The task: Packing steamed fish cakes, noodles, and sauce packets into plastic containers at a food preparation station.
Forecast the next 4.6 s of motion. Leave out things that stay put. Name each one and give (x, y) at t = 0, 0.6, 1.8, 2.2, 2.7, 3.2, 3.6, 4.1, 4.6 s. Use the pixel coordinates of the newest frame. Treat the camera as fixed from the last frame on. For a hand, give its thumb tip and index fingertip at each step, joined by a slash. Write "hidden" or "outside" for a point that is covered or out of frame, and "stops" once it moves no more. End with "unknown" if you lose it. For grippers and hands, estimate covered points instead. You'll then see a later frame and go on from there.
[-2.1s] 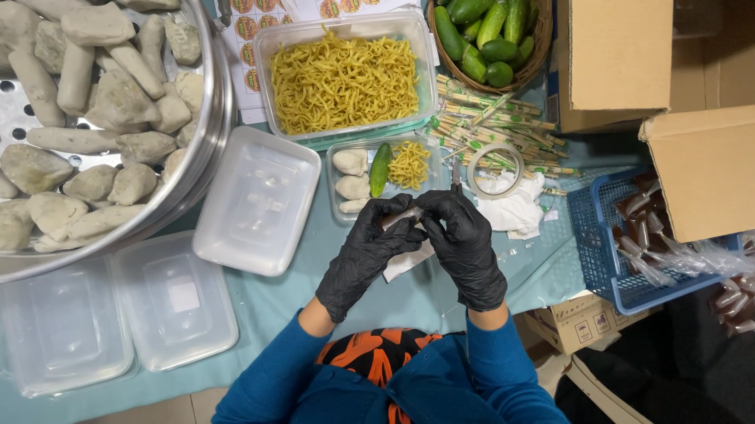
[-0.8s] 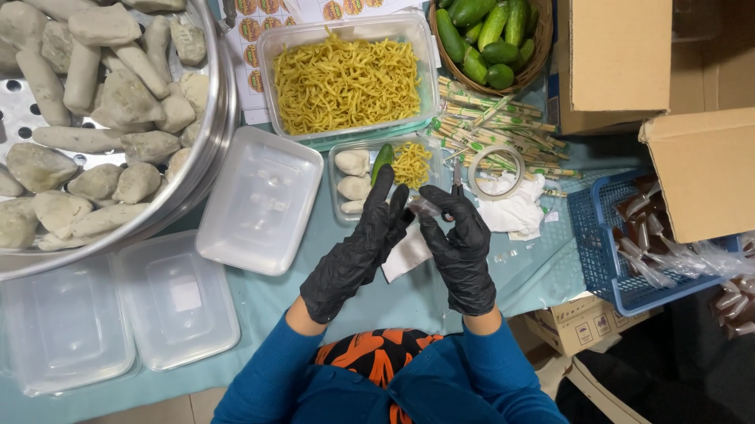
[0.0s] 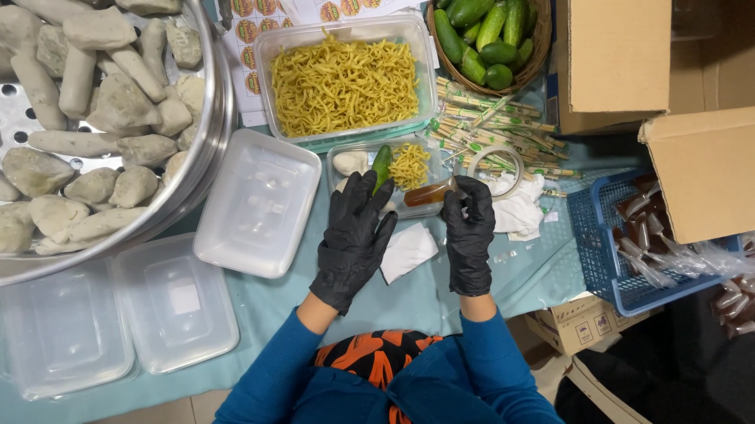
brown sauce packet: (428, 193) (413, 186) (407, 195) stops
left hand: (398, 218)/(391, 183) (398, 218)/(395, 184) (398, 197)/(400, 165) (409, 192)/(409, 158) (413, 188)/(402, 149) (412, 185)/(399, 148) (409, 188)/(403, 155) (408, 187)/(402, 150) (404, 184)/(398, 160)
right hand: (449, 192)/(461, 176) (434, 188)/(443, 174) (428, 197)/(425, 188) (413, 174)/(431, 144) (420, 177)/(433, 143) (416, 172)/(431, 140) (415, 172)/(439, 138) (421, 173)/(437, 146) (428, 175)/(424, 164)

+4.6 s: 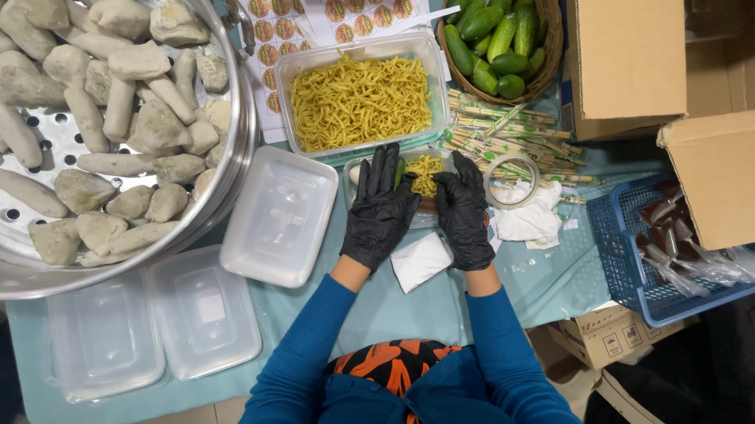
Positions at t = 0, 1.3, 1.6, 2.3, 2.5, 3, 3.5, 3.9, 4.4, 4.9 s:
left hand: (417, 194)/(411, 172) (427, 198)/(414, 161) (430, 196)/(418, 158) (423, 198)/(417, 166) (430, 198)/(409, 159) (433, 197)/(400, 154) (434, 196)/(404, 154) (429, 192)/(404, 153) (424, 192)/(401, 153) (421, 192)/(417, 171)
right hand: (441, 185)/(437, 174) (439, 182)/(440, 155) (436, 180)/(439, 161) (442, 187)/(438, 158) (445, 185)/(439, 155) (427, 182)/(446, 150) (444, 180)/(445, 157) (440, 186)/(433, 167) (449, 190)/(439, 180) (443, 193)/(439, 180)

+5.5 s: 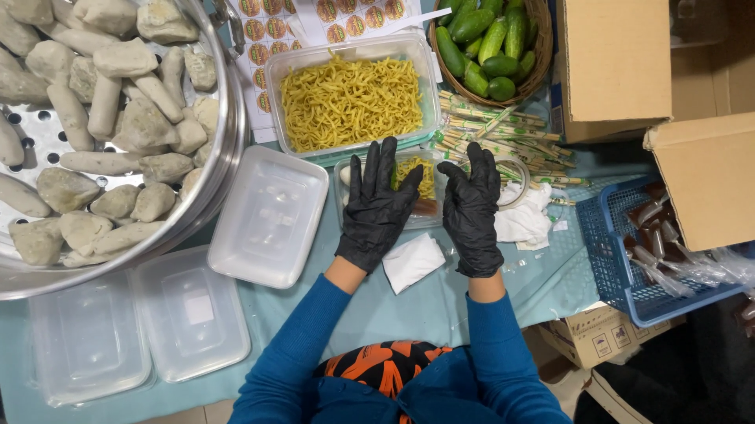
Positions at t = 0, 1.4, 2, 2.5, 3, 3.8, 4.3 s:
left hand: (421, 191)/(420, 161) (416, 192)/(409, 158) (414, 196)/(410, 166) (409, 200)/(405, 171) (411, 203)/(407, 174) (419, 206)/(401, 167) (425, 205)/(404, 163)
right hand: (448, 185)/(440, 164) (430, 189)/(439, 158) (420, 192)/(435, 157) (429, 198)/(431, 169) (440, 195)/(439, 169) (419, 196)/(443, 163) (431, 197)/(437, 173)

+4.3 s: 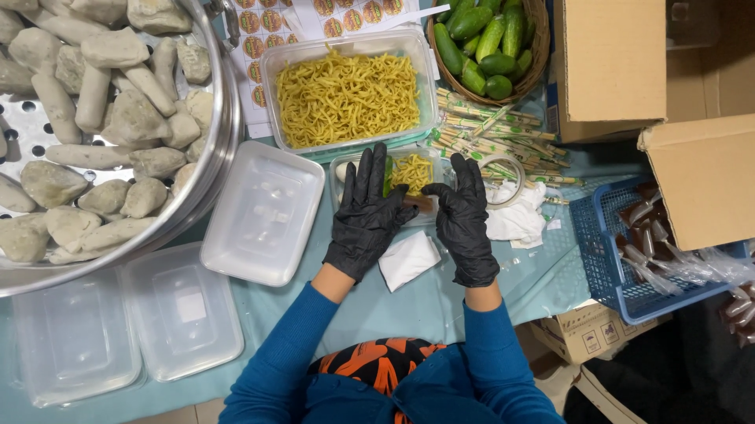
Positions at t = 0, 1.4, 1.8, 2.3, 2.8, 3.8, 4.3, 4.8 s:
clear plastic lid: hidden hidden hidden hidden hidden hidden (472, 150) (488, 161)
left hand: (422, 204)/(401, 162) (358, 222)/(344, 203) (364, 220)/(348, 201) (364, 213)/(346, 193) (363, 213)/(346, 195) (362, 203)/(353, 196) (347, 210)/(346, 210) (349, 206)/(349, 204)
right hand: (428, 196)/(434, 172) (443, 194)/(449, 193) (423, 193)/(434, 161) (403, 155)/(434, 125) (421, 156)/(438, 128) (445, 170)/(448, 168) (458, 172)/(467, 173) (532, 162)/(529, 161)

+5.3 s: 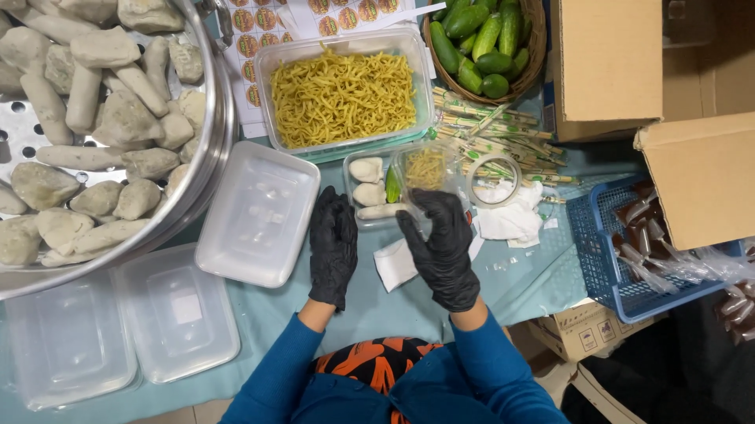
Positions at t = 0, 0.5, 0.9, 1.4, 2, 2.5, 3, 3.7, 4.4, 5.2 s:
clear plastic lid: (427, 175) (397, 184) (395, 182) (398, 183) (397, 181) (399, 181) (398, 181) (394, 181) (390, 182) (395, 176)
left hand: (352, 216)/(337, 192) (345, 220)/(328, 199) (356, 210)/(335, 180) (364, 186)/(341, 160) (367, 187)/(344, 151) (374, 195)/(347, 162) (372, 189)/(346, 157) (359, 189)/(357, 158) (355, 186)/(347, 155) (361, 185)/(355, 153)
right hand: (407, 206)/(426, 189) (339, 232)/(343, 208) (415, 201)/(423, 177) (436, 188)/(452, 162) (432, 183)/(451, 156) (446, 180)/(461, 161) (448, 179)/(460, 160) (428, 177)/(445, 150) (426, 171)/(440, 145) (430, 173)/(448, 136)

